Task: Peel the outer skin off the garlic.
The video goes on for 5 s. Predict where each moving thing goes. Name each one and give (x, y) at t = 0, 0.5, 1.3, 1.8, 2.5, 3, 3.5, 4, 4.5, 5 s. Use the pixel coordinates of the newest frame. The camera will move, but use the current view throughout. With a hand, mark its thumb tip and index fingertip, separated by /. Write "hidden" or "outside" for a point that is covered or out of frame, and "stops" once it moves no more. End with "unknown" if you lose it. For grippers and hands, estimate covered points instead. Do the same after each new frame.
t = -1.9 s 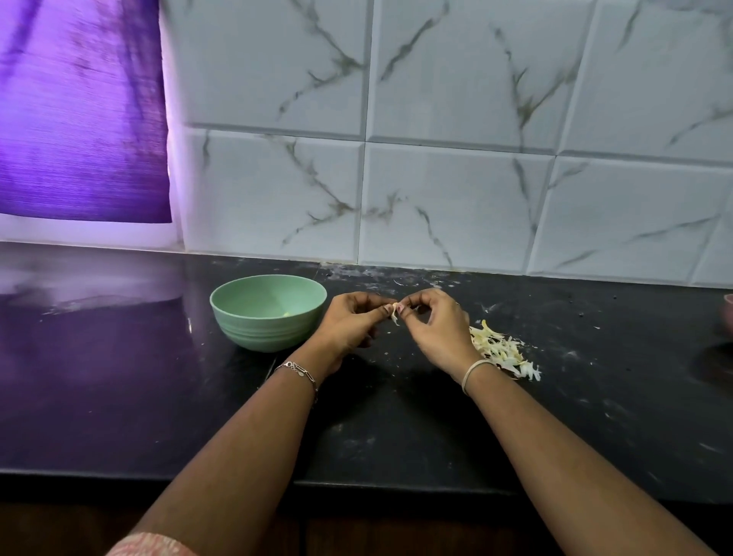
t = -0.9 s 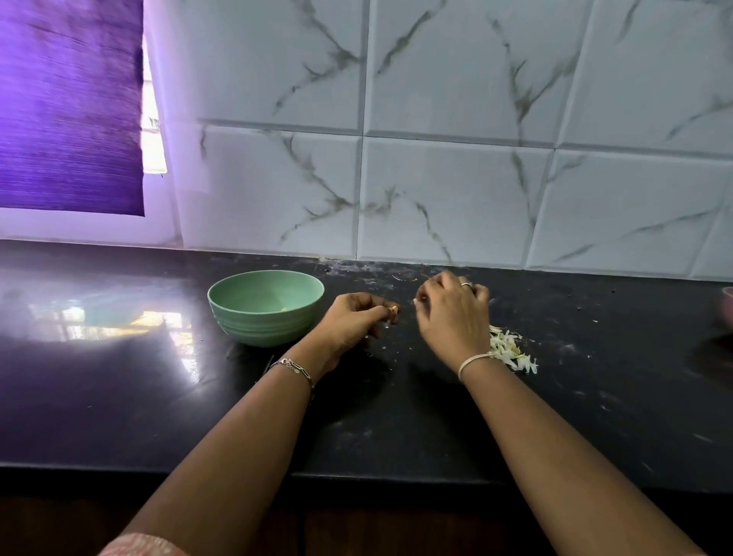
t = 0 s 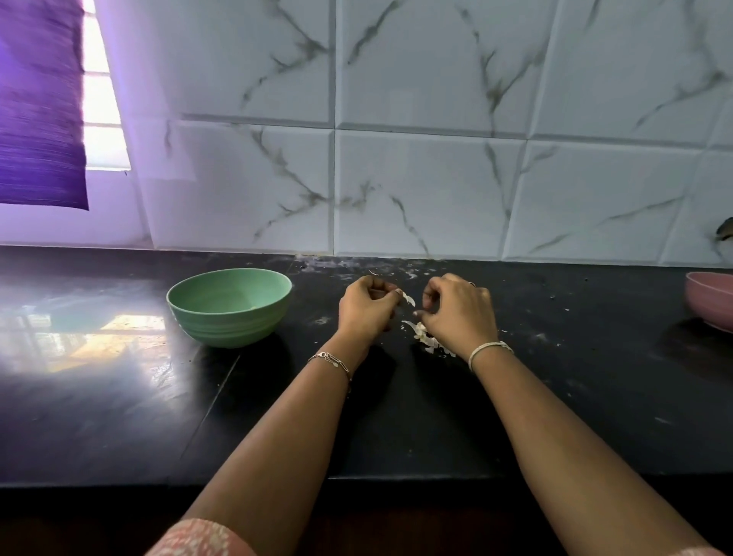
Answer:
left hand: (397, 292)/(396, 290) (400, 291)/(394, 292) (403, 298)/(407, 301) (403, 297)/(405, 299) stops
right hand: (416, 311)/(425, 307) (410, 283)/(410, 295) (416, 290)/(412, 299) (412, 289)/(409, 301) (414, 282)/(408, 296) (408, 292)/(405, 292) (406, 295)/(403, 294) (407, 291)/(405, 293) (433, 280)/(431, 284) (435, 313)/(440, 310)

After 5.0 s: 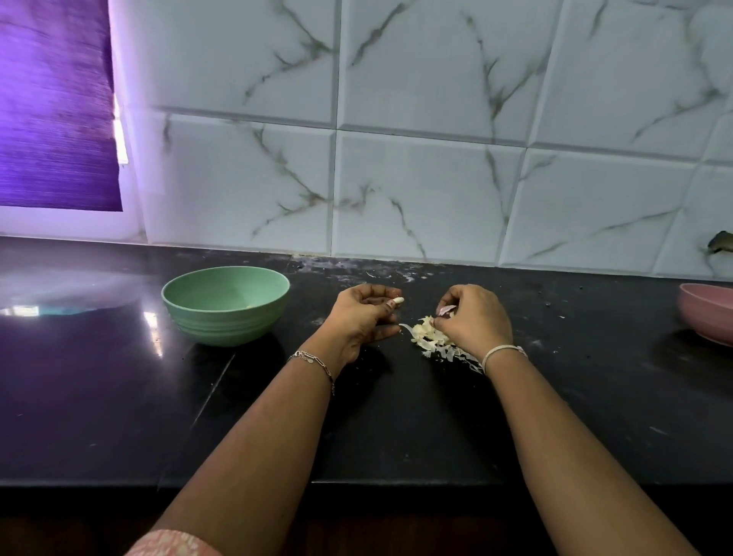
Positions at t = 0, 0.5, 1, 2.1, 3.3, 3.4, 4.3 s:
right hand: (433, 317)/(438, 314) (444, 312)/(434, 312) (416, 300)/(409, 293) (405, 309)/(411, 311) (401, 313)/(404, 311) (400, 313)/(401, 312) (392, 299)/(395, 293)

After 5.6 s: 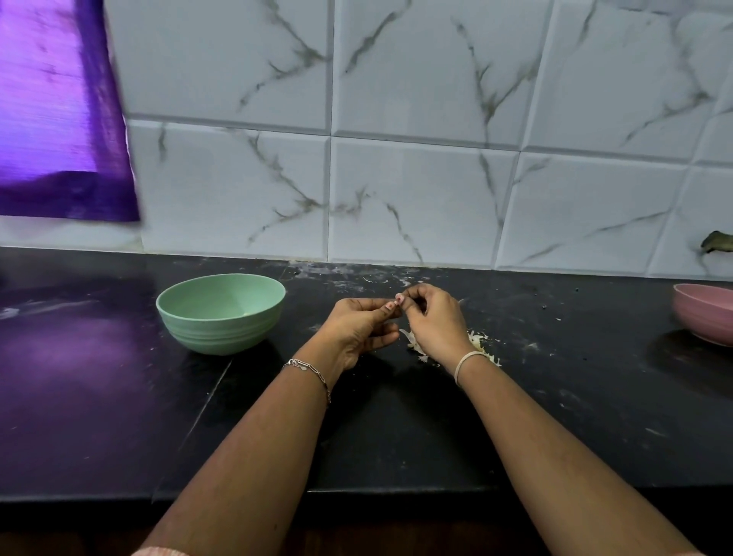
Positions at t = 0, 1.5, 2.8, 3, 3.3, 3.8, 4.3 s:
garlic clove: (399, 300) (393, 308) (348, 293) (294, 270) hidden hidden hidden
left hand: (399, 306)/(401, 307) (396, 310)/(399, 301) (346, 293)/(345, 294) (295, 272)/(290, 275) (209, 261)/(207, 260) (207, 282)/(203, 284) (307, 266)/(303, 269)
right hand: (399, 294)/(398, 300) (423, 302)/(424, 307) (353, 295)/(354, 304) (300, 267)/(298, 280) (242, 279)/(248, 268) (252, 278)/(255, 282) (349, 280)/(350, 278)

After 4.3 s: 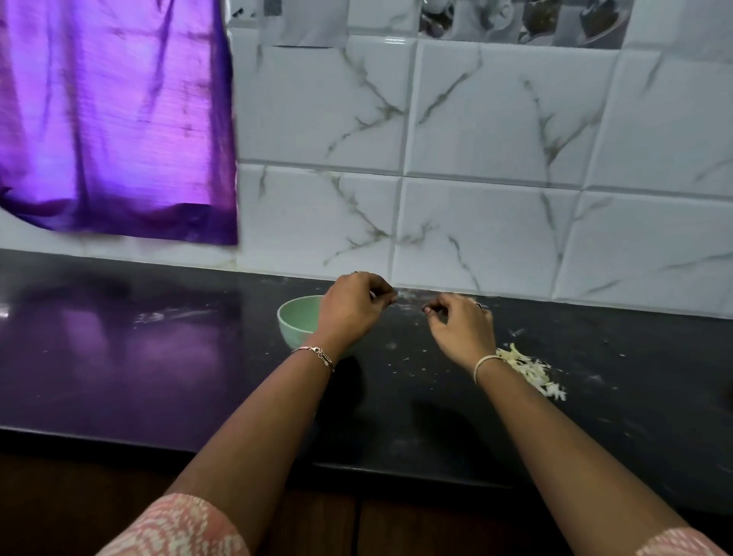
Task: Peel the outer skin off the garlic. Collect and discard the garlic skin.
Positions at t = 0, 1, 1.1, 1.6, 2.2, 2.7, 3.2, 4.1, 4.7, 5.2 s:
pile of garlic skins: (528, 370) (528, 370) (528, 370) (528, 370) (495, 364) (499, 356) (502, 358) (496, 369) (502, 372) (502, 372)
left hand: (398, 295)/(393, 296) (447, 335)/(454, 329) (443, 331)/(446, 328) (434, 335)/(414, 335) (478, 370)/(480, 353) (467, 353)/(467, 348) (480, 341)/(471, 339) (474, 356)/(474, 350) (474, 355)/(474, 354) (472, 336)/(475, 333)
right hand: (429, 307)/(428, 305) (559, 309)/(534, 327) (549, 314)/(524, 332) (539, 316)/(516, 328) (493, 369)/(485, 353) (505, 354)/(495, 344) (499, 351)/(495, 344) (496, 357)/(513, 345) (504, 333)/(504, 346) (524, 322)/(520, 333)

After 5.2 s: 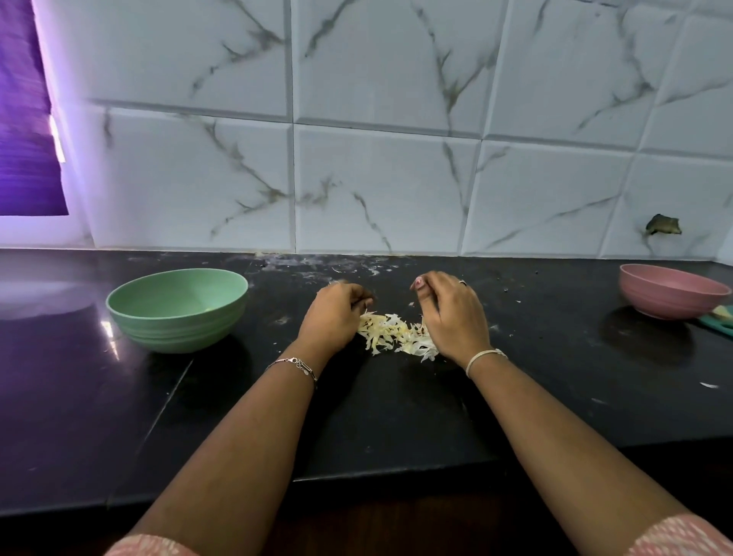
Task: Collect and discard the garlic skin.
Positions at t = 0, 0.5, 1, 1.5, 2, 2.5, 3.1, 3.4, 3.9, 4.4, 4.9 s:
pile of garlic skins: (396, 335) (396, 335) (396, 335) (396, 335) (401, 309) (410, 281) (402, 239) (402, 239) (402, 239) (394, 238) (389, 245)
left hand: (369, 299)/(373, 296) (356, 277)/(355, 298) (380, 292)/(385, 291) (324, 337)/(275, 320) (387, 319)/(345, 304) (398, 298)/(360, 293) (394, 297)/(365, 296) (380, 306)/(365, 306) (343, 316)/(338, 308) (350, 313)/(309, 302) (341, 279)/(329, 287)
right hand: (419, 278)/(418, 290) (445, 264)/(420, 290) (466, 271)/(416, 290) (425, 344)/(470, 328) (423, 301)/(433, 293) (417, 300)/(399, 299) (427, 291)/(412, 304) (445, 313)/(455, 315) (359, 346)/(378, 294) (390, 306)/(410, 289) (371, 334)/(374, 294)

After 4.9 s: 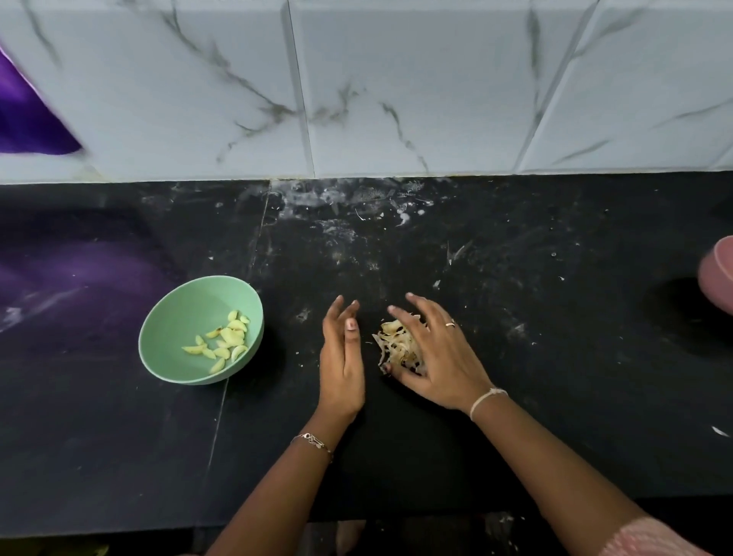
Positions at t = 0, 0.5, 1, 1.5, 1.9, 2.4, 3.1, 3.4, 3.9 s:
pile of garlic skins: (401, 344) (414, 337) (401, 316) (402, 329) (400, 365) outside outside outside outside
left hand: (355, 320)/(345, 298) (344, 311)/(348, 294) (339, 305)/(357, 284) (350, 293)/(394, 281) (360, 297)/(395, 278) (175, 446)/(219, 400) outside outside outside
right hand: (385, 362)/(393, 306) (376, 343)/(381, 337) (405, 271)/(394, 302) (442, 275)/(421, 304) (394, 301)/(373, 313) (239, 420)/(220, 417) outside outside outside

